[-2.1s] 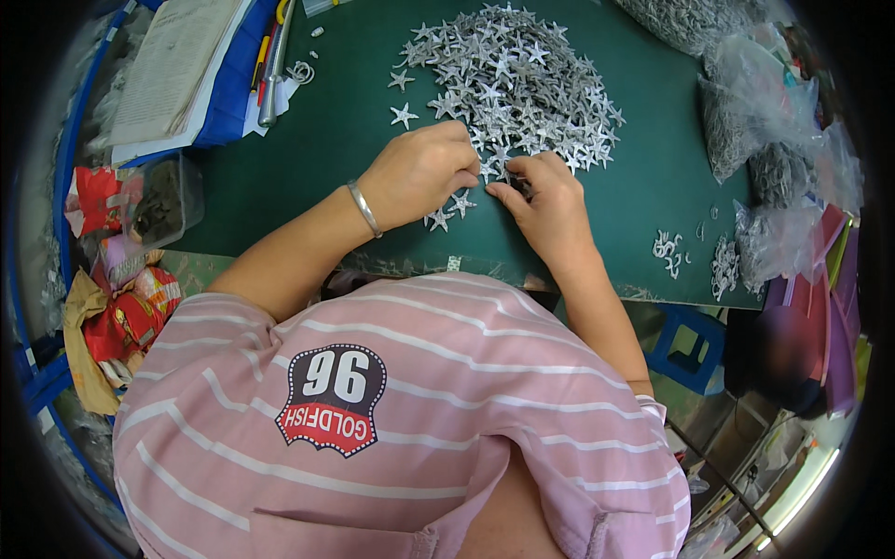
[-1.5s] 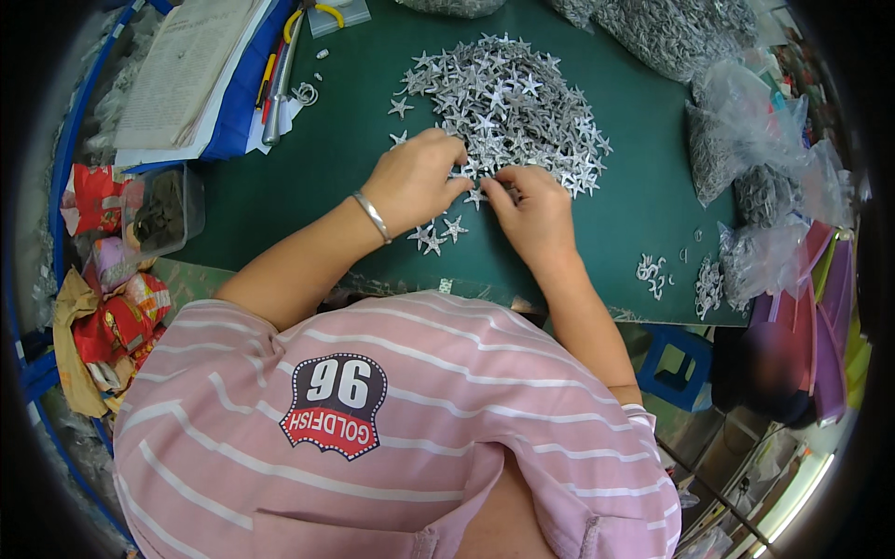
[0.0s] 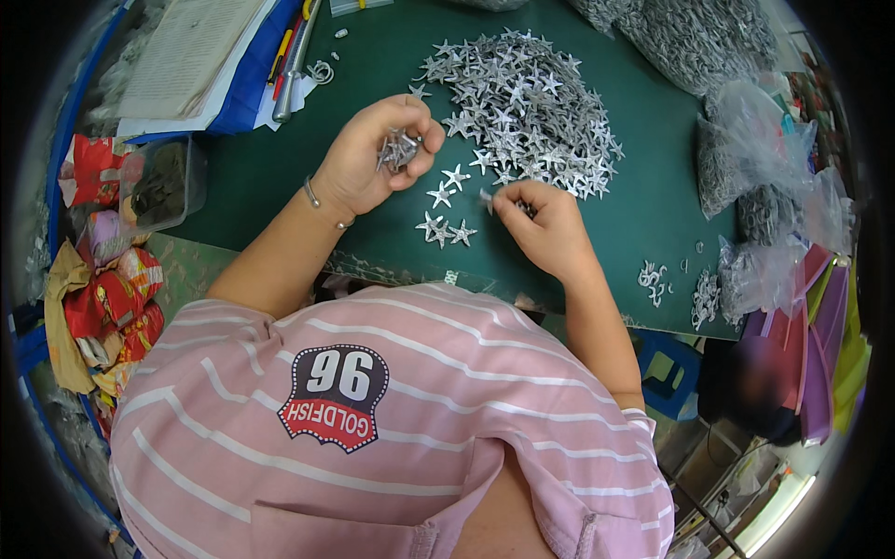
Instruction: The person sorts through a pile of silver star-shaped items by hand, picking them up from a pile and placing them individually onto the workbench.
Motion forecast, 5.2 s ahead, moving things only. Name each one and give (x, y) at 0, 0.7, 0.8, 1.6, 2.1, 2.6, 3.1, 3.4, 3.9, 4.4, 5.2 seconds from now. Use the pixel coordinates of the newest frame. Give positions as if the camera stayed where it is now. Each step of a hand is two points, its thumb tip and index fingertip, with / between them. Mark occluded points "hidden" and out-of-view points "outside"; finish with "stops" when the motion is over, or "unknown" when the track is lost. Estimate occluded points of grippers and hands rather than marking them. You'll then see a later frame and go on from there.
handful of silver stars: (399, 150) (410, 143) (415, 154) (428, 205) (399, 200) (424, 205) (388, 205) (357, 155) hidden hidden hidden
handful of silver stars: (526, 208) (522, 214) (510, 223) (532, 234) (530, 226) (528, 218) (526, 209) hidden hidden hidden hidden
silver star: (461, 233) (461, 233) (461, 233) (490, 227) hidden hidden hidden hidden hidden hidden hidden
silver star: (441, 233) (441, 233) (441, 233) (441, 233) (448, 231) (476, 232) (431, 185) hidden hidden hidden hidden
silver star: (418, 92) (418, 92) (418, 92) (418, 92) (418, 92) (418, 92) (418, 92) (418, 92) (423, 95) (424, 146) (429, 169)
left hand: (438, 128)/(437, 133) (447, 152)/(441, 150) (450, 168)/(443, 162) (440, 213)/(435, 206) (430, 176)/(424, 179) (462, 227)/(463, 218) (413, 174)/(421, 187) (376, 113)/(382, 118) (419, 107)/(411, 97) (415, 157)/(412, 139) (413, 173)/(416, 163)
right hand: (500, 209)/(499, 203) (489, 222)/(489, 217) (483, 227)/(485, 221) (503, 233)/(506, 227) (447, 246)/(465, 235) (477, 237)/(490, 235) (490, 197)/(496, 187) (422, 141)/(428, 128) (473, 227)/(474, 222) (459, 235)/(459, 222) (451, 105)/(450, 106)

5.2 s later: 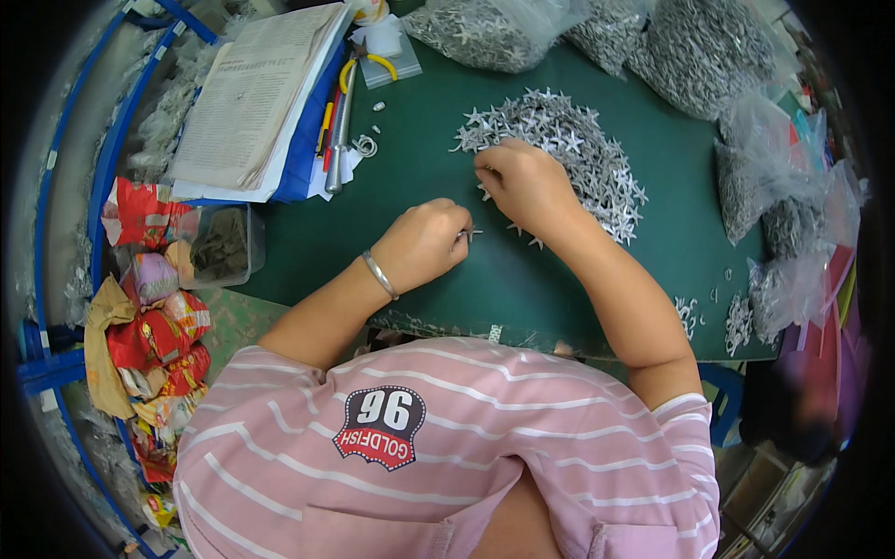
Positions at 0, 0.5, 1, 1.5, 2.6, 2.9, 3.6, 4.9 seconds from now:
handful of silver stars: hidden (433, 226) (440, 225) (447, 224) (478, 34) hidden hidden hidden
curved silver metal piece: hidden hidden (534, 262) (711, 277) hidden hidden hidden hidden
left hand: (456, 236)/(459, 227) (453, 233)/(448, 224) (472, 241)/(475, 217) (465, 234)/(463, 221) outside/(499, 4) outside (485, 249)/(495, 243) (502, 288)/(507, 279)
right hand: (486, 172)/(485, 172) (512, 219)/(506, 215) (552, 266)/(558, 259) (701, 283)/(703, 286) (577, 260)/(579, 246) (594, 282)/(595, 273) (566, 280)/(568, 269) (572, 283)/(575, 282)

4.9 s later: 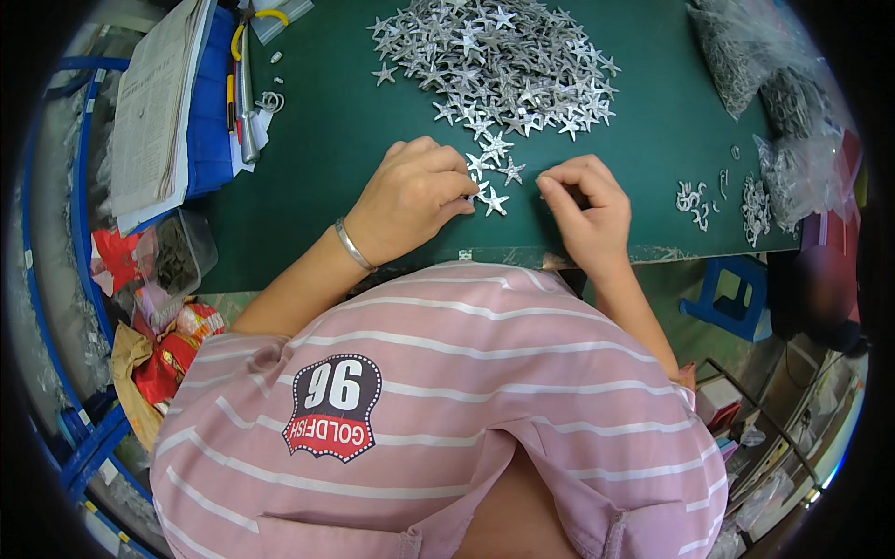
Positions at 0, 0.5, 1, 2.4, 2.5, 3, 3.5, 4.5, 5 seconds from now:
handful of silver stars: hidden hidden hidden (421, 152) (452, 144) hidden hidden hidden hidden
handful of silver stars: hidden hidden hidden hidden hidden (582, 160) (570, 159) (524, 178) (507, 167)
left hand: (464, 206)/(466, 194) (466, 205)/(472, 194) (470, 205)/(481, 194) (457, 136)/(446, 139) (483, 160)/(472, 150) (473, 149)/(469, 144) (471, 161)/(464, 146) (422, 139)/(433, 134) (432, 191)/(412, 168)
right hand: (546, 182)/(551, 180) (514, 184)/(525, 174) (517, 189)/(522, 167) (538, 152)/(541, 151) (542, 154)/(550, 153) (571, 142)/(572, 142) (543, 144)/(548, 143) (505, 168)/(507, 172) (474, 156)/(473, 161)

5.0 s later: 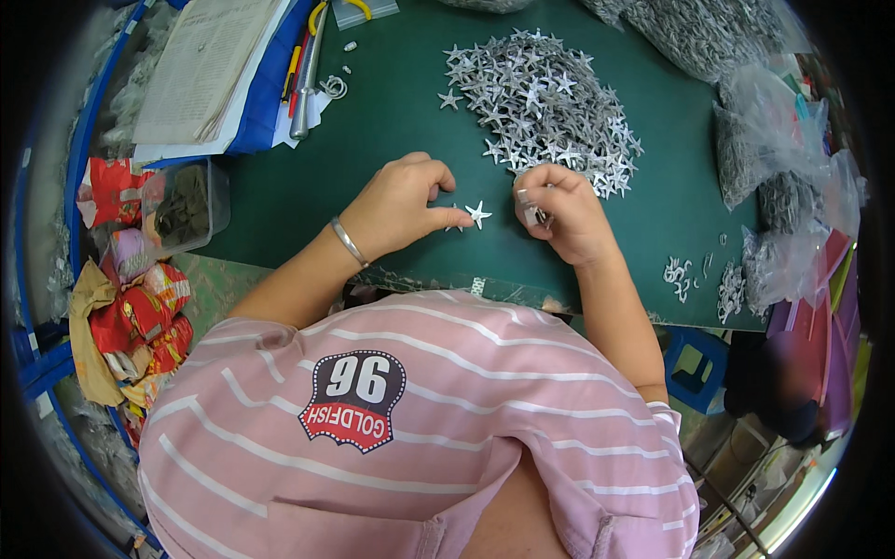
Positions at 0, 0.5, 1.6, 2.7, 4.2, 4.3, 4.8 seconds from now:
silver star: (477, 214) (457, 215) hidden hidden hidden hidden hidden
handful of silver stars: hidden (434, 206) hidden (468, 194) hidden (444, 169) (492, 192)
handful of silver stars: (536, 214) (542, 215) hidden (567, 236) (565, 237) (577, 232) (558, 209)
silver star: hidden hidden (535, 233) (521, 220) hidden hidden hidden
left hand: (460, 217)/(447, 192) (455, 218)/(451, 208) (499, 229)/(507, 204) (490, 198)/(485, 194) (464, 187)/(461, 180) (467, 184)/(464, 180) (499, 206)/(504, 187)
right hand: (511, 197)/(507, 201) (511, 212)/(511, 213) (539, 238)/(546, 225) (537, 228)/(536, 226) (549, 221)/(549, 219) (555, 208)/(555, 204) (538, 197)/(542, 192)

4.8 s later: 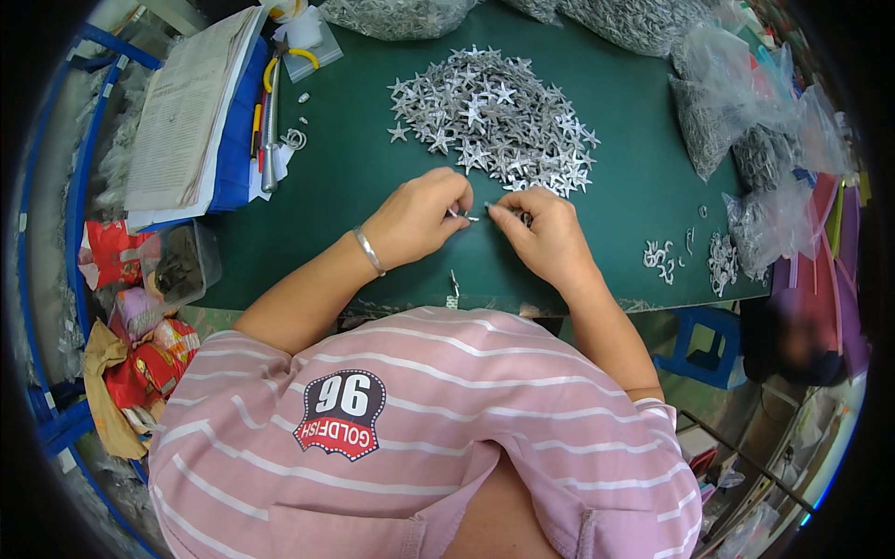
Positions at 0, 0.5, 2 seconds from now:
handful of silver stars: (454, 212) (453, 245) (466, 204)
handful of silver stars: (522, 217) hidden (528, 176)
left hand: (463, 224)/(465, 205) (451, 246)/(460, 238) (466, 177)/(485, 180)
right hand: (499, 209)/(504, 203) (518, 200)/(516, 191) (510, 165)/(516, 147)

